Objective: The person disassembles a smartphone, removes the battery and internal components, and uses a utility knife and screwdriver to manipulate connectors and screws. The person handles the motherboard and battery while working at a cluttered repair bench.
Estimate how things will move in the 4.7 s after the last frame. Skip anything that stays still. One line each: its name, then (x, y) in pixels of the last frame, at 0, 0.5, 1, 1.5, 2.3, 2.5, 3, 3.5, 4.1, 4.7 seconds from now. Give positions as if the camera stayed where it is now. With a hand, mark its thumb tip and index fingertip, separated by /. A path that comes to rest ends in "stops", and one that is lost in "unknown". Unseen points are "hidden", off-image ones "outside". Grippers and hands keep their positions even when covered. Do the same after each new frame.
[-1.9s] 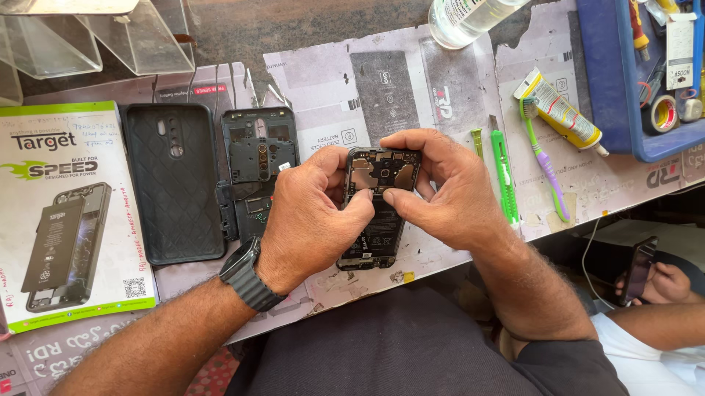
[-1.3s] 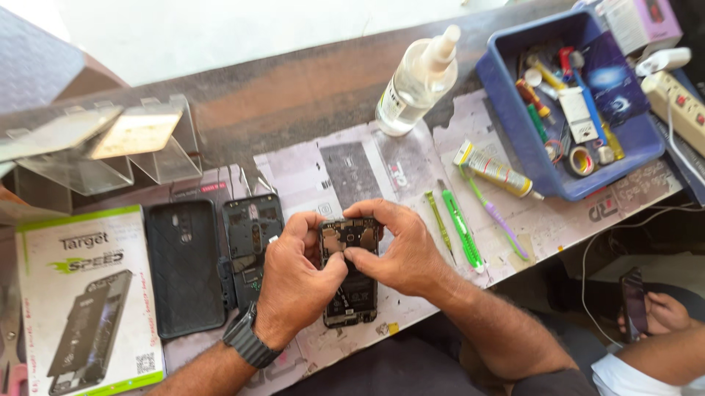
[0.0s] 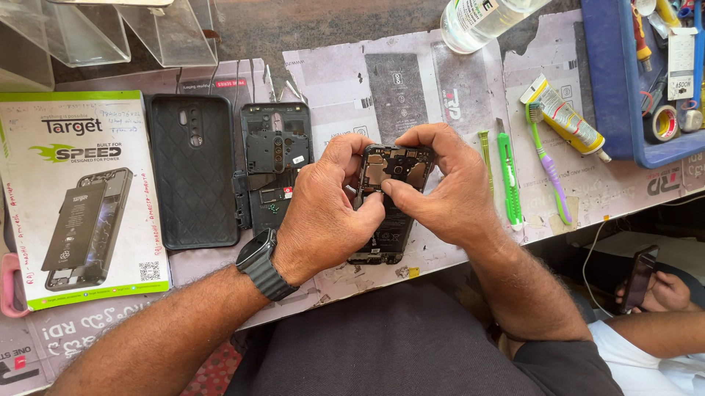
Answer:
left hand: (376, 192)/(372, 149) (375, 193)/(375, 145) (375, 196)/(374, 142) (372, 201)/(380, 147) (369, 192)/(377, 154) (367, 192)/(377, 156) (369, 192)/(374, 158) (369, 193)/(375, 157) (361, 197)/(375, 163) (370, 194)/(373, 159)

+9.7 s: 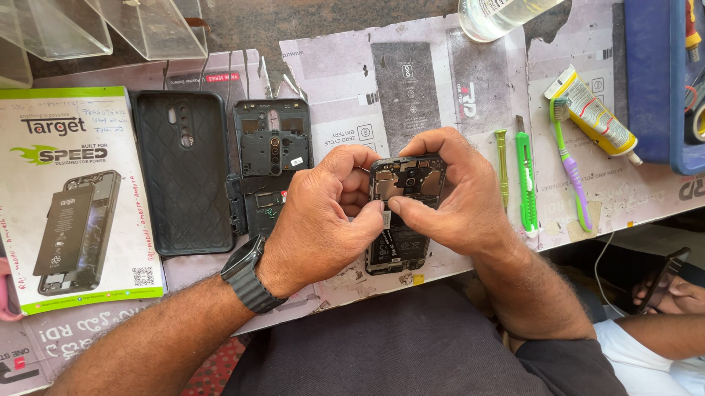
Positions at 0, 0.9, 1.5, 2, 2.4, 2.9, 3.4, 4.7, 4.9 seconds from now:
opened smartphone with exposed battery and board: (402, 213) (396, 217) (395, 217) (394, 217) (397, 215) (402, 212) (399, 212) (390, 205) (390, 190)
left hand: (378, 205)/(383, 167) (377, 205)/(374, 153) (376, 206)/(367, 148) (375, 206)/(367, 152) (369, 207)/(369, 151) (371, 204)/(379, 161) (371, 205)/(379, 163) (369, 192)/(363, 135) (369, 181)/(354, 126)
right hand: (396, 201)/(408, 154) (395, 206)/(399, 160) (392, 209)/(397, 160) (385, 205)/(400, 159) (402, 201)/(401, 159) (396, 197)/(410, 146) (389, 198)/(408, 149) (399, 195)/(404, 136) (391, 198)/(391, 141)

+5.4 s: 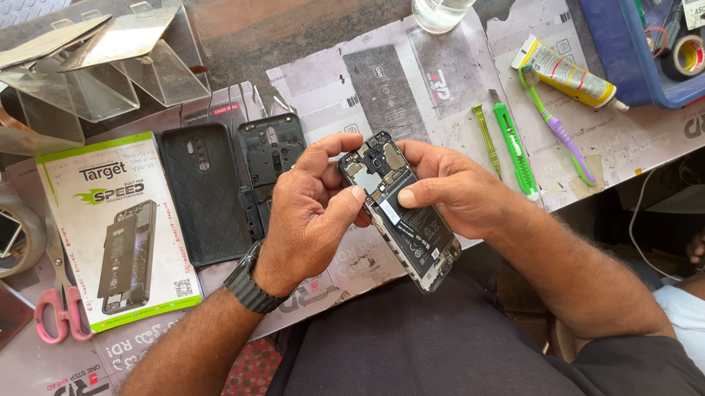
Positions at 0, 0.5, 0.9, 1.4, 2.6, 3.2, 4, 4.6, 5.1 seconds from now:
opened smartphone with exposed battery and board: (399, 209) (397, 203) (394, 192) (391, 184) (392, 196) (387, 194) (388, 186) (386, 187) (371, 182)
left hand: (353, 190)/(359, 142) (356, 192)/(354, 132) (363, 186)/(345, 119) (368, 188)/(343, 122) (377, 208)/(348, 147) (367, 199)/(341, 133) (362, 195)/(330, 118) (360, 188)/(330, 125) (341, 172)/(310, 118)
right hand: (406, 193)/(371, 163) (397, 202)/(370, 158) (395, 194)/(372, 148) (382, 189)/(377, 154) (386, 207)/(395, 183) (388, 199)/(387, 174) (387, 192)/(383, 161) (382, 191)/(378, 158) (398, 240)/(383, 164)

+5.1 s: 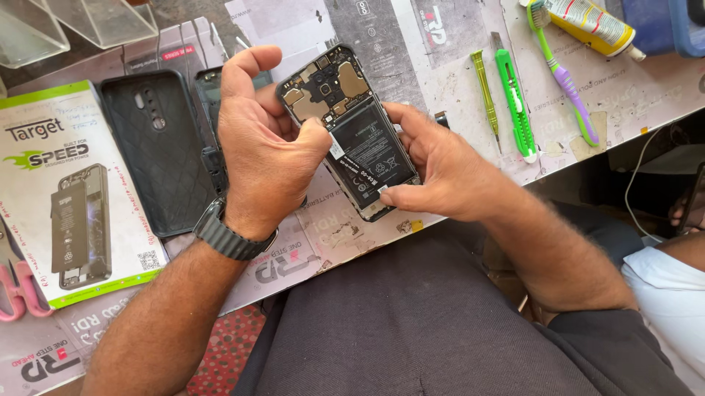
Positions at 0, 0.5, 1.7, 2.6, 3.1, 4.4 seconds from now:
opened smartphone with exposed battery and board: (352, 132) (358, 141) (368, 147) (371, 137) (372, 132) (369, 131)
left hand: (317, 120)/(277, 53) (323, 127)/(285, 53) (338, 127)/(315, 67) (345, 128)/(314, 64) (343, 112)/(335, 62) (339, 112)/(333, 62)
right hand: (383, 198)/(366, 112) (369, 183)/(359, 110) (380, 126)/(356, 96) (367, 139)/(377, 65) (512, 122)/(516, 92) (439, 142)/(431, 128)

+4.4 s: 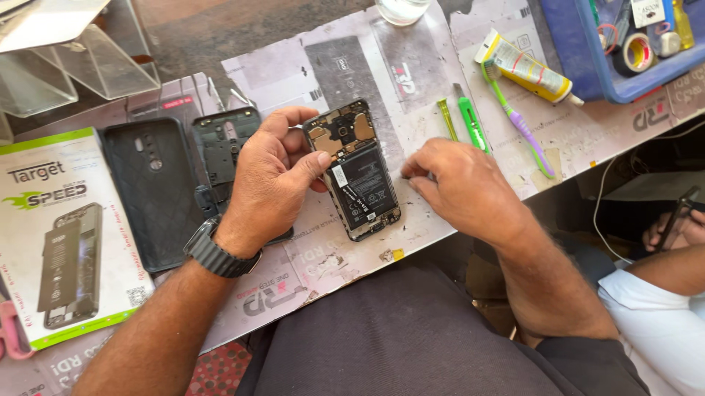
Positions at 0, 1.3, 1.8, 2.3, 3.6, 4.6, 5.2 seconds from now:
opened smartphone with exposed battery and board: (352, 171) (349, 147) (347, 155) (352, 159) (356, 188) (365, 203) (365, 205)
black flex ribbon cable: hidden (403, 190) (383, 176) (379, 176) (375, 189) (385, 198) (385, 201)
left hand: (326, 155)/(321, 115) (351, 185)/(344, 147) (351, 188)/(337, 145) (348, 193)/(332, 145) (337, 175)/(338, 138) (342, 186)/(340, 173) (342, 189)/(342, 177)
right hand: (413, 179)/(405, 167) (394, 154)/(388, 145) (384, 168)/(394, 134) (380, 171)/(386, 155) (376, 195)/(373, 190) stops

